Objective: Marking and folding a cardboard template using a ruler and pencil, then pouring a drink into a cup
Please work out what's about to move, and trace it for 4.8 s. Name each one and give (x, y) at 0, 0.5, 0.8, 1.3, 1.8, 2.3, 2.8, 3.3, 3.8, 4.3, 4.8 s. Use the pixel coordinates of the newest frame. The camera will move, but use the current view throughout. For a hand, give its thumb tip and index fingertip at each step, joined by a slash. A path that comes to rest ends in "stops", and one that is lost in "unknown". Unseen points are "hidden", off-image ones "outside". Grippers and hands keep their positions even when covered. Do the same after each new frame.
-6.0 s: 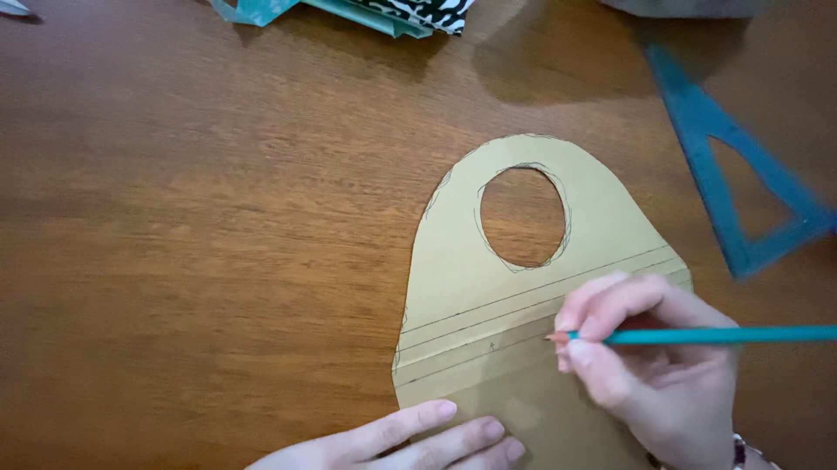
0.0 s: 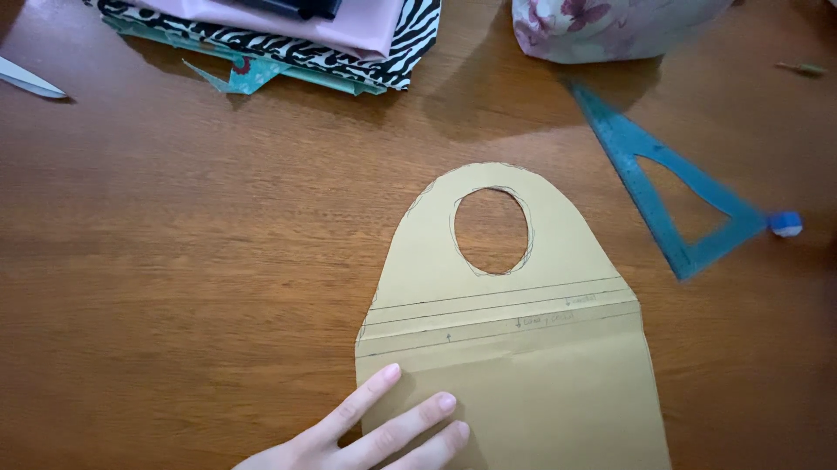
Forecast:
teal pencil: hidden hidden hidden (700, 355) (533, 397) (520, 392) (527, 397) (534, 394) (537, 388) (541, 395) (545, 387)
left hand: outside/(465, 433) outside/(464, 437) outside/(466, 439) outside/(486, 461) (419, 458)/(472, 431) (422, 444)/(477, 412) (421, 448)/(473, 422) (425, 454)/(483, 428) (422, 463)/(487, 442) (427, 466)/(482, 439) (429, 467)/(490, 443)

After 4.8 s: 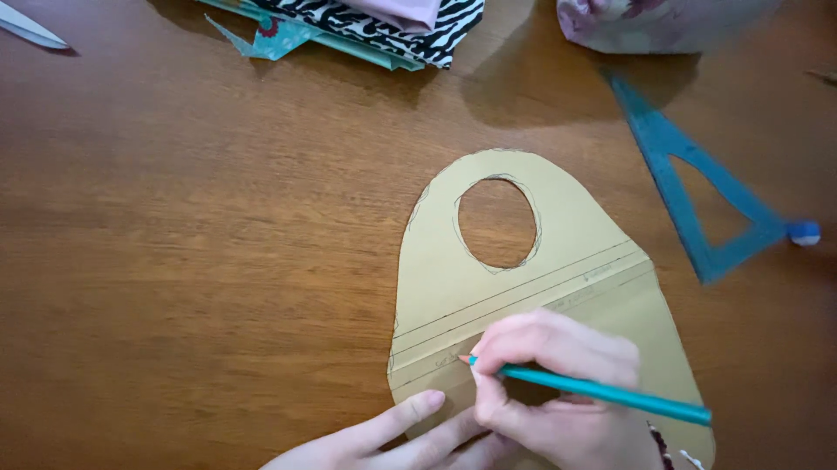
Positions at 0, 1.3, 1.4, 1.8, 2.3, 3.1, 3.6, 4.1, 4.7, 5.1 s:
teal pencil: (586, 388) (662, 336) (757, 319) hidden hidden outside (783, 386) outside (727, 325) (783, 322)
left hand: (450, 460)/(516, 438) outside/(517, 465) outside/(516, 469) outside/(506, 457) outside outside/(500, 467) (422, 442)/(484, 403) (430, 434)/(484, 390) (397, 385)/(434, 322) outside/(484, 427)
right hand: (475, 366)/(478, 374) (532, 343)/(548, 338) (624, 305)/(662, 304) outside outside/(829, 337) (800, 307)/outside (603, 424)/(661, 407) (517, 468)/outside (664, 293)/(683, 247) (725, 271)/(630, 246)

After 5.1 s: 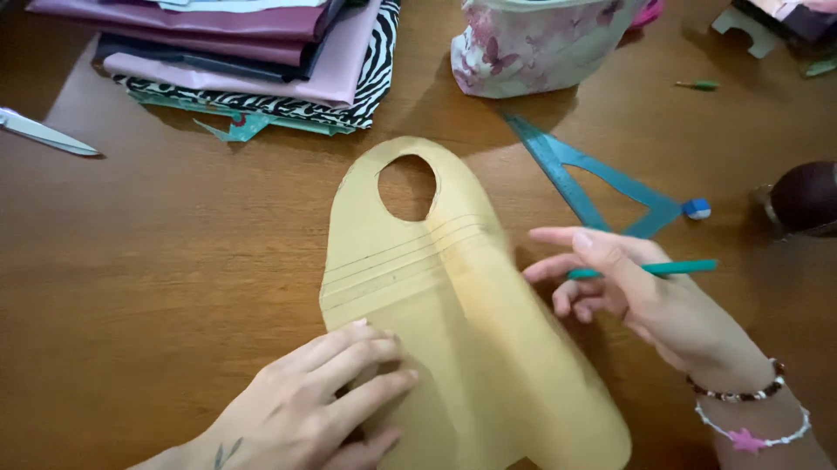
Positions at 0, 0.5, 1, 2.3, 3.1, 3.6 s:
tan cardboard template with oval hole: (458, 313) (485, 346) (373, 325) (431, 323) (440, 327) (336, 337)
teal pencil: (634, 270) outside (774, 307) (598, 325) (661, 302) (568, 404)
left hand: (405, 420)/(412, 377) (419, 382)/(418, 248) (378, 298)/(397, 281) (354, 289)/(366, 257) (359, 269)/(383, 231) (352, 280)/(407, 250)
right hand: (578, 238)/(530, 236) outside (836, 258)/(739, 265) (517, 299)/(514, 269) (598, 252)/(584, 241) (539, 381)/(493, 379)

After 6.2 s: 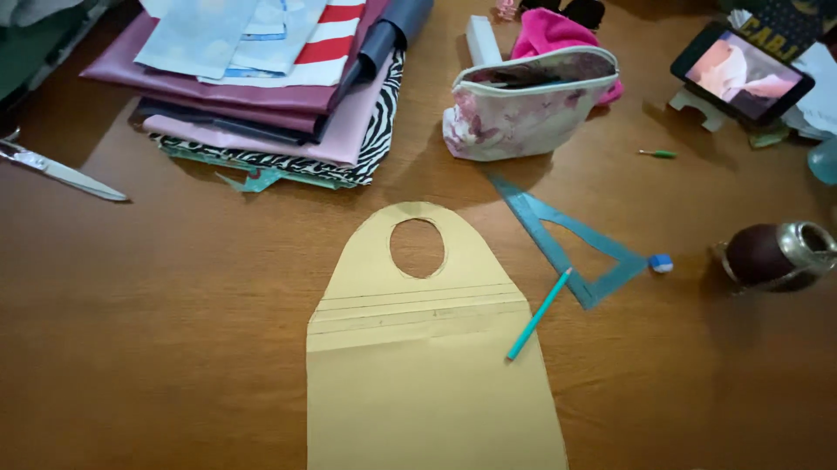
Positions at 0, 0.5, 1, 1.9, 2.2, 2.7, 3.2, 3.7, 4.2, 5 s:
tan cardboard template with oval hole: (425, 359) (425, 359) (425, 359) (429, 354) (428, 357) (422, 358) (424, 353) (422, 336) (426, 337) (429, 335)

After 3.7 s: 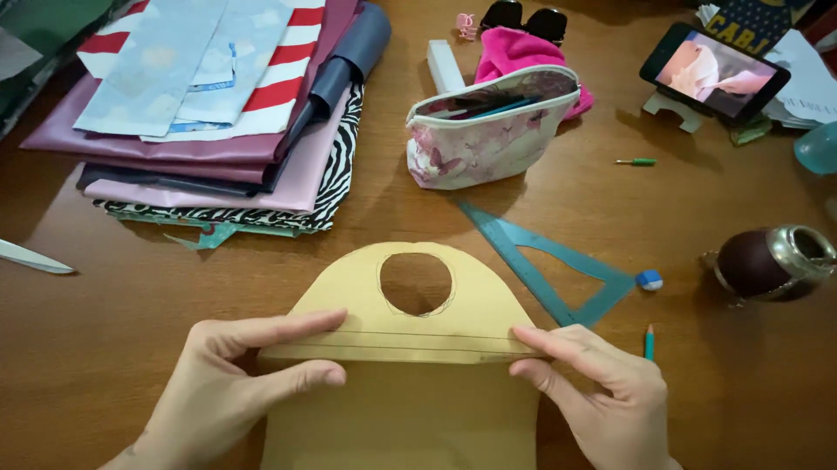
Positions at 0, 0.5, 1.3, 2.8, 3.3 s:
tan cardboard template with oval hole: (405, 385) (409, 388) (411, 386) (300, 459) (299, 452)
left hand: (339, 379)/(343, 318) (334, 368)/(337, 327) (326, 356)/(336, 326) (329, 348)/(310, 328) (343, 451)/(383, 396)
right hand: (513, 368)/(518, 332) (518, 368)/(519, 354) (515, 360)/(519, 350) outside outside/(415, 450)

